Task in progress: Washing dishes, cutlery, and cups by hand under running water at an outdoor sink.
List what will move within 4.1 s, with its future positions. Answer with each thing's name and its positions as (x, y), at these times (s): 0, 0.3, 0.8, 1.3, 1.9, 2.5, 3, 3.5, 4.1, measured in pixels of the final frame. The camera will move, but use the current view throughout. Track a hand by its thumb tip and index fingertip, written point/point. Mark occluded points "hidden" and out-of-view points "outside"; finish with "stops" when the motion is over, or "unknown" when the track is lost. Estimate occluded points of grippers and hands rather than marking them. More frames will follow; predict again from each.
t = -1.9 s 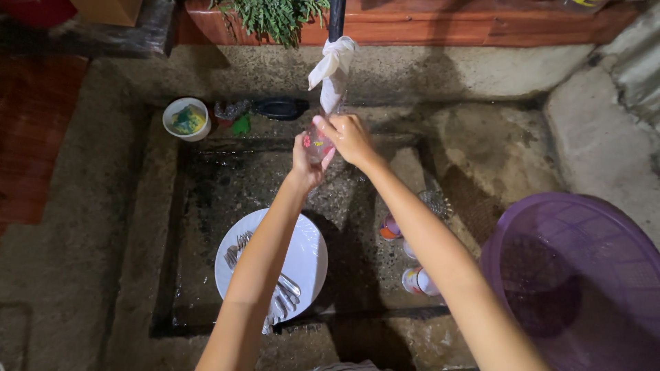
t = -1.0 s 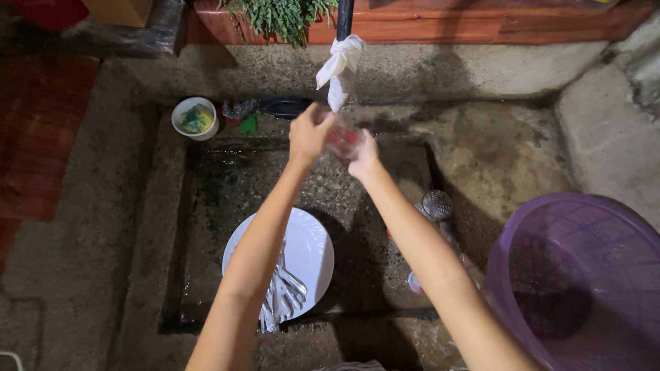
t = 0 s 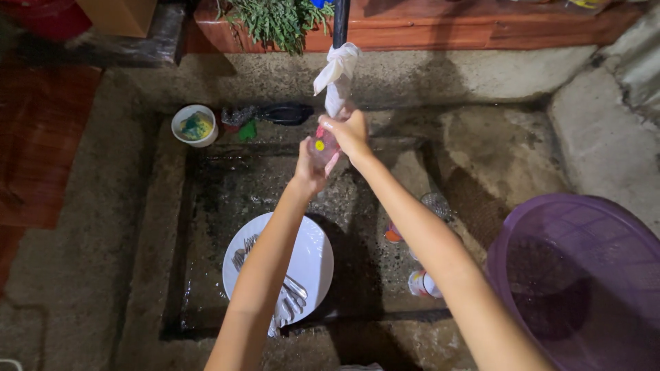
clear glass with colored dots: (324, 144) (332, 143) (337, 173) (365, 182) (560, 267) (550, 265) (543, 243) stops
orange and blue glass: (393, 233) (393, 233) (393, 233) (393, 233) (393, 233) (393, 233) (393, 233) (379, 230) (320, 142)
left hand: (307, 136)/(326, 136) (315, 128)/(316, 130) (346, 169)/(338, 144) (376, 206)/(359, 187) (525, 294)/(524, 281) (477, 268)/(476, 259) (386, 250)/(383, 242) (323, 248)/(321, 242) (295, 144)/(298, 143)
right hand: (322, 118)/(330, 111) (344, 123)/(339, 125) (338, 153)/(330, 157) (386, 182)/(369, 184) (616, 294)/(647, 290) (575, 283)/(596, 264) (437, 255)/(433, 232) (391, 241)/(373, 214) (320, 156)/(319, 132)

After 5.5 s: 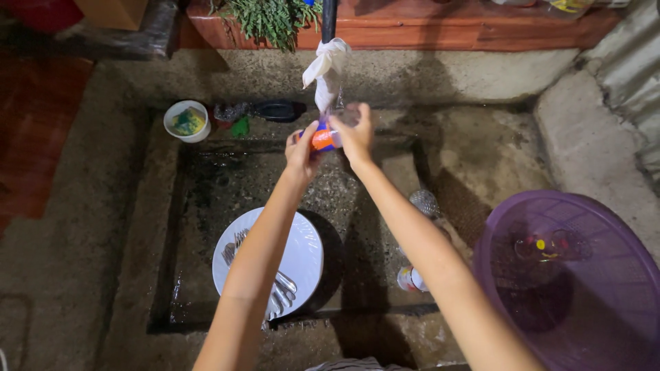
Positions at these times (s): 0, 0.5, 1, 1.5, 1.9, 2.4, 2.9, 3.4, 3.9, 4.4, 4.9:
orange and blue glass: (323, 138) (337, 154) (336, 144) (329, 145) (323, 144) (321, 148) (322, 149) (317, 151) (322, 141) (337, 135) (329, 128)
left hand: (314, 122)/(310, 126) (345, 133)/(340, 122) (341, 118)/(335, 111) (334, 120)/(333, 118) (314, 129)/(314, 127) (308, 137)/(326, 138) (310, 139)/(327, 140) (304, 141)/(323, 142) (310, 122)/(306, 123) (345, 110)/(344, 104) (341, 125)/(315, 104)
right hand: (333, 115)/(343, 112) (343, 136)/(328, 137) (348, 137)/(330, 140) (338, 141)/(324, 147) (327, 127)/(339, 122) (312, 126)/(322, 140) (304, 129)/(325, 144) (307, 132)/(317, 143) (344, 128)/(334, 127) (344, 133)/(324, 137) (345, 130)/(323, 134)

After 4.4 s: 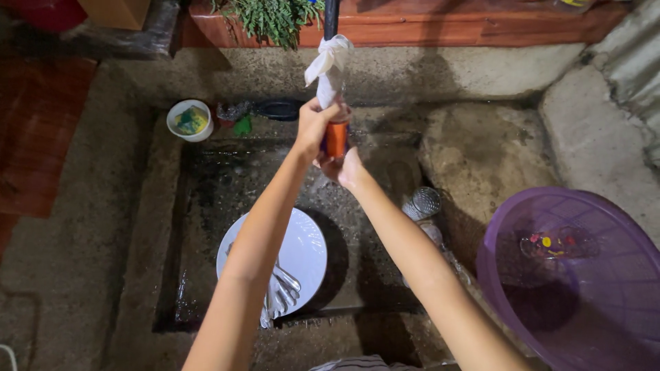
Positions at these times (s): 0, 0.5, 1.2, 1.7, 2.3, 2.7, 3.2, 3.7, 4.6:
orange and blue glass: (336, 135) (329, 128) (317, 136) (323, 145) (320, 142) (327, 140) (338, 148) (326, 130) (319, 143)
left hand: (344, 110)/(343, 104) (340, 125)/(314, 104) (300, 127)/(320, 131) (311, 131)/(329, 136) (306, 134)/(322, 136) (318, 123)/(312, 124) (349, 129)/(345, 121) (344, 133)/(306, 106) (306, 131)/(332, 143)
right hand: (344, 133)/(324, 137) (344, 129)/(323, 134) (331, 101)/(330, 109) (303, 120)/(321, 134) (321, 108)/(323, 127) (349, 127)/(334, 125) (345, 134)/(326, 142) (343, 130)/(318, 133) (310, 127)/(325, 119)

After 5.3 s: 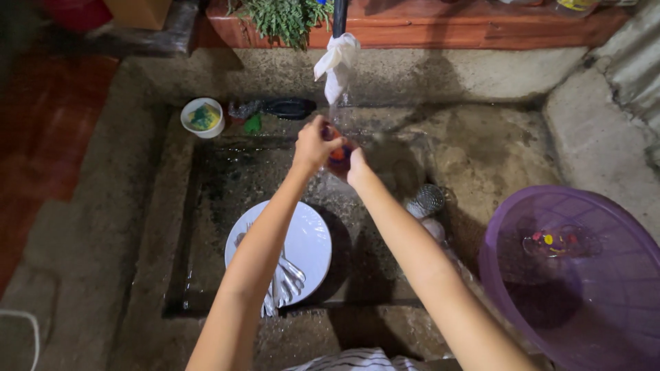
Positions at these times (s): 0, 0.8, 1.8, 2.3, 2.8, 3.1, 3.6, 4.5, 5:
orange and blue glass: (336, 150) (444, 182) (546, 293) (545, 273) stops
clear textured glass: (425, 201) (425, 201) (425, 201) (412, 198) (399, 195) (391, 191) (319, 146) (322, 153) (323, 141)
left hand: (342, 139)/(326, 125) (459, 180)/(447, 175) (540, 292)/(540, 281) (439, 237)/(439, 227) (341, 192)/(343, 184) (332, 183)/(332, 178) (301, 140)/(314, 146) (307, 136)/(326, 142) (309, 135)/(320, 138)
right hand: (347, 137)/(331, 140) (479, 193)/(464, 185) (569, 320)/(584, 293) (444, 223)/(445, 207) (396, 205)/(408, 176) (382, 197)/(397, 170) (318, 142)/(331, 113) (300, 136)/(326, 146) (326, 116)/(324, 123)

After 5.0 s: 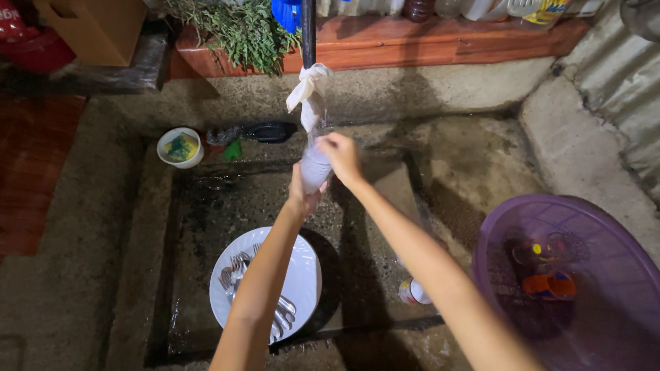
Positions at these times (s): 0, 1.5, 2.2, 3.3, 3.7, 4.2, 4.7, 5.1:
left hand: (301, 159)/(312, 161) (317, 144)/(311, 141) (288, 160)/(305, 156) (290, 166)/(308, 160) (289, 143)/(293, 145) (318, 134)/(308, 123) (281, 150)/(301, 150) (291, 157)/(305, 154)
right hand: (317, 142)/(316, 147) (336, 154)/(321, 162) (293, 149)/(302, 139) (297, 152)/(310, 165) (329, 143)/(319, 143) (326, 136)/(310, 141) (299, 137)/(303, 127) (305, 127)/(306, 147)

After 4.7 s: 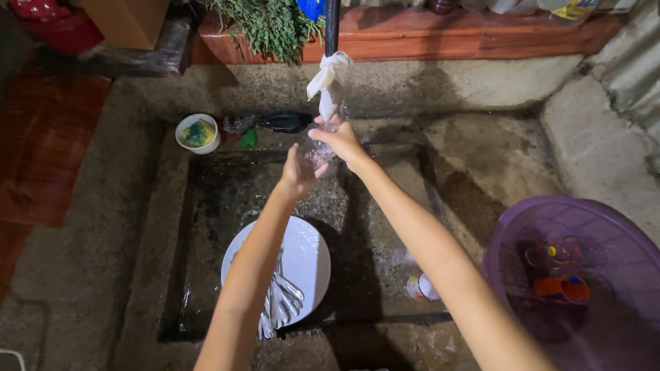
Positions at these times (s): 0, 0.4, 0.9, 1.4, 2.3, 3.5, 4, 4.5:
clear textured glass: (322, 147) (319, 155) (319, 161) (317, 164) (329, 152) (313, 150) (326, 157) (337, 148)
left hand: (294, 143)/(314, 143) (304, 150)/(318, 147) (305, 154)/(318, 151) (303, 159)/(318, 156) (331, 133)/(319, 123) (295, 145)/(314, 146) (319, 134)/(306, 131) (338, 146)/(328, 129)
right hand: (312, 130)/(317, 120) (319, 120)/(319, 140) (308, 132)/(319, 154) (307, 135)/(314, 160) (341, 134)/(321, 137) (306, 132)/(316, 117) (341, 140)/(324, 143) (351, 135)/(333, 140)

